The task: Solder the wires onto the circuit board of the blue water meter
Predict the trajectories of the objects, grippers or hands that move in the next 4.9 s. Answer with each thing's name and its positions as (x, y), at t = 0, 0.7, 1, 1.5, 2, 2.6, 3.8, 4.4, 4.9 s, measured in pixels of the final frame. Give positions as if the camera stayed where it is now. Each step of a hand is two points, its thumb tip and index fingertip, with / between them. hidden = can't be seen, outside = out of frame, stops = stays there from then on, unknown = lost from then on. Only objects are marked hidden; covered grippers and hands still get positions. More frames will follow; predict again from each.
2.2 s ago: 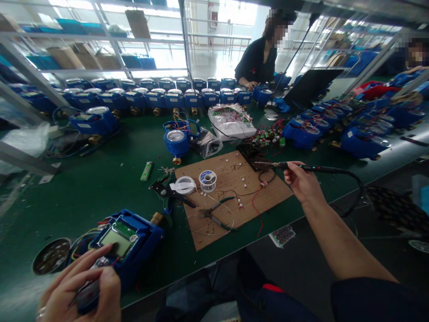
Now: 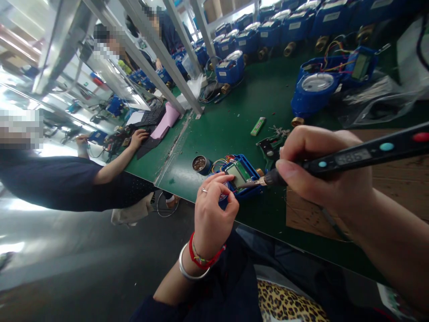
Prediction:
black soldering iron: (335, 163) (332, 171) (327, 174) (328, 178) (331, 175) (327, 177) (328, 177) (347, 174) (364, 157)
right hand: (275, 163)/(293, 174) (265, 174)/(279, 182) (264, 177)/(276, 183) (263, 180)/(274, 184) (263, 177)/(277, 182) (262, 178)/(274, 183) (262, 178)/(274, 184) (266, 174)/(279, 180) (298, 144)/(316, 160)

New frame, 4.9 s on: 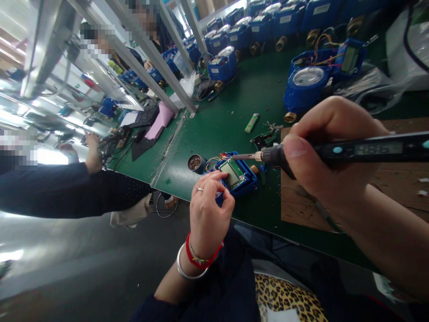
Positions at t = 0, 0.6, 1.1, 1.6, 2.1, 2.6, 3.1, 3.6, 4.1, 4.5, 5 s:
black soldering iron: (342, 150) (347, 134) (358, 131) (364, 132) (363, 131) (356, 133) (356, 132) (347, 127) (337, 123) (336, 115) (319, 120)
left hand: (225, 190)/(227, 194) (224, 191)/(227, 194) (223, 195)/(223, 188) (218, 200)/(222, 195) (230, 202)/(234, 201) (228, 197)/(229, 196) (230, 193)/(232, 196) (230, 193)/(232, 197) (231, 191)/(234, 195) stops
right hand: (281, 140)/(300, 156) (312, 112)/(317, 136) (317, 112)/(320, 133) (317, 114)/(321, 133) (312, 113)/(321, 134) (309, 111)/(316, 135) (309, 110)/(318, 135) (285, 126)/(305, 146) (269, 139)/(291, 154) (267, 142)/(286, 154) (258, 151)/(277, 159)

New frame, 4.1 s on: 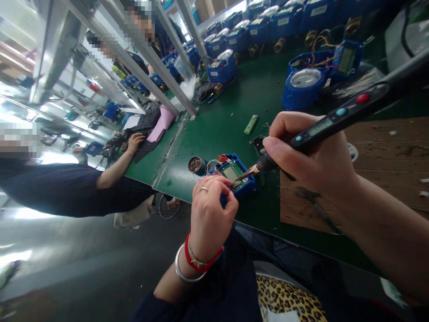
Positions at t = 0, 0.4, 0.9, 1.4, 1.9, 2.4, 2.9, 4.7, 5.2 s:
black soldering iron: (325, 126) (325, 118) (310, 123) (306, 125) (306, 125) (311, 121) (332, 112) hidden hidden
right hand: (262, 142)/(283, 156) (260, 144)/(279, 157) (252, 154)/(271, 161) (250, 158)/(268, 164) (251, 157)/(269, 163) (253, 153)/(270, 161) (267, 136)/(282, 150) unknown

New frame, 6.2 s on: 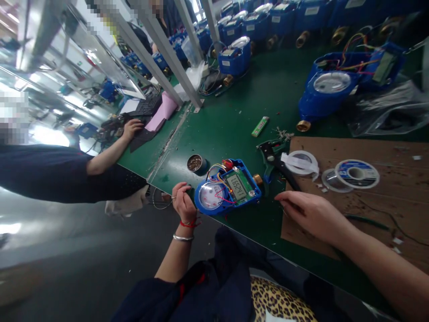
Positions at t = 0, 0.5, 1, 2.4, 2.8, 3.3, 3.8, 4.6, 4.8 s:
left hand: (185, 193)/(191, 189) (185, 193)/(192, 190) (181, 195)/(177, 183) (246, 209)/(228, 171) (246, 210)/(227, 171) (249, 214)/(229, 178) (250, 213)/(227, 176) (247, 210)/(229, 190) unknown

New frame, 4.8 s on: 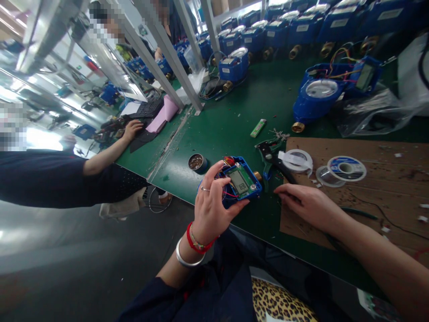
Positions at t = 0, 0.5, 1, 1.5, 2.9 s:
blue water meter with exposed circuit board: (233, 182) (233, 180) (231, 180) (227, 183) (237, 193)

